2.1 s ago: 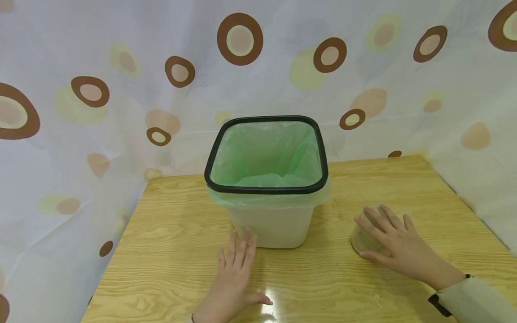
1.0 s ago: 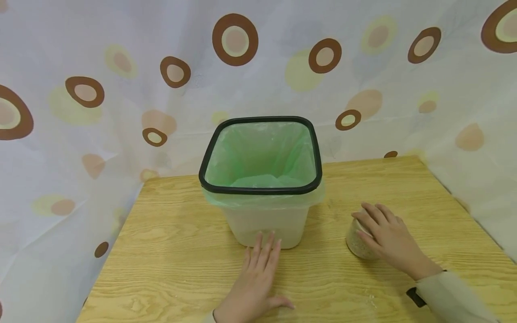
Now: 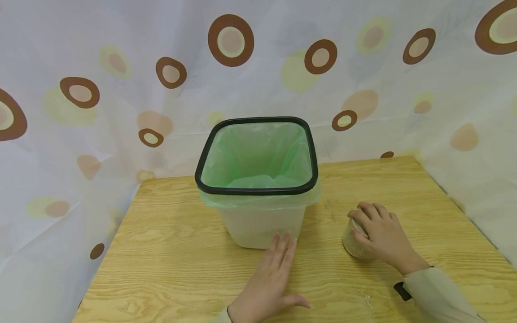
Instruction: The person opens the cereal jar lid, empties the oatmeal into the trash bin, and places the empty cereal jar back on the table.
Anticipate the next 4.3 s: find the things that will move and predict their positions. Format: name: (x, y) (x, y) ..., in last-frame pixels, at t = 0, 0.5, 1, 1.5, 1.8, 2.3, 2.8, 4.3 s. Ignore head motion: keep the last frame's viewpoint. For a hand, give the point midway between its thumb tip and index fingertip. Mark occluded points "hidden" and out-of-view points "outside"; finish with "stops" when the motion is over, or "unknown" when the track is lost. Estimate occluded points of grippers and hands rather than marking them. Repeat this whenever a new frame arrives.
clear cereal jar: (359, 238) (359, 238) (359, 239) (359, 238) (359, 239) (355, 239) (352, 241) (342, 243)
round beige jar lid: (365, 224) (365, 224) (365, 225) (365, 225) (364, 226) (360, 227) (357, 228) (346, 230)
left hand: (306, 266) (316, 266) (326, 263) (333, 257) (335, 253) (334, 248) (338, 245) (345, 238)
right hand: (351, 220) (351, 219) (351, 220) (351, 219) (352, 219) (347, 219) (345, 220) (334, 222)

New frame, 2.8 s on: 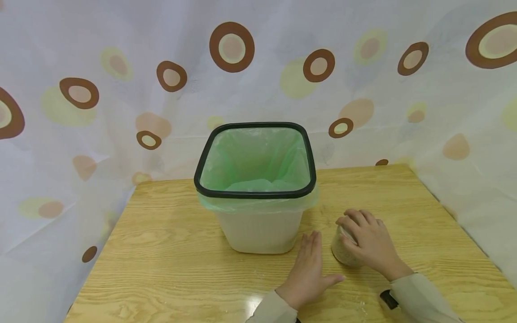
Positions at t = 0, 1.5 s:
clear cereal jar: (348, 246) (338, 248)
round beige jar lid: (353, 233) (342, 235)

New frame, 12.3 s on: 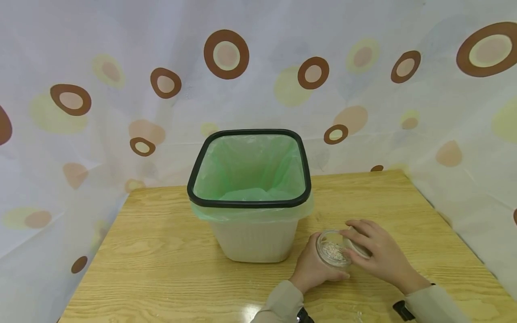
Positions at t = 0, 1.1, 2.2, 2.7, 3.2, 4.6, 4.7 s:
round beige jar lid: (359, 243) (380, 249) (377, 256) (374, 259) (372, 263) (372, 269) (372, 269)
right hand: (344, 237) (362, 240) (357, 248) (355, 252) (356, 258) (353, 266) (354, 265)

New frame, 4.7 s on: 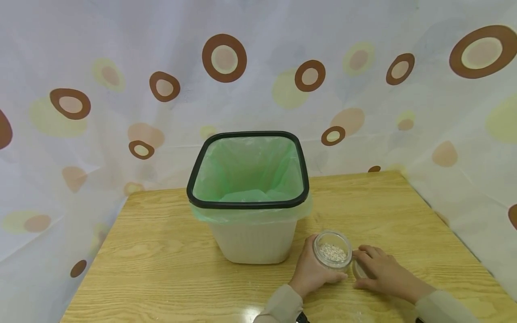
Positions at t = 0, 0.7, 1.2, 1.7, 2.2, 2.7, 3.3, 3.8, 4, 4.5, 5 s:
clear cereal jar: (331, 254) (328, 260) (316, 266) (304, 268) (292, 272) (279, 270) (234, 276) (184, 258) (175, 245) (162, 207) (162, 178)
left hand: (337, 250) (335, 252) (325, 257) (314, 259) (303, 263) (289, 262) (248, 266) (202, 247) (192, 234) (176, 199) (178, 173)
right hand: (353, 265) (360, 245) (354, 227) (335, 205) (315, 185) (302, 167) (303, 154) stops

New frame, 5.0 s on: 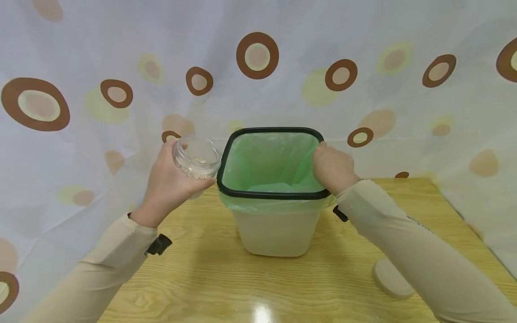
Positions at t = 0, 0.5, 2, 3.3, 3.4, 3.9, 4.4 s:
clear cereal jar: (195, 166) (201, 149) (224, 135) (227, 136) stops
left hand: (209, 162) (215, 147) (239, 134) (242, 133) stops

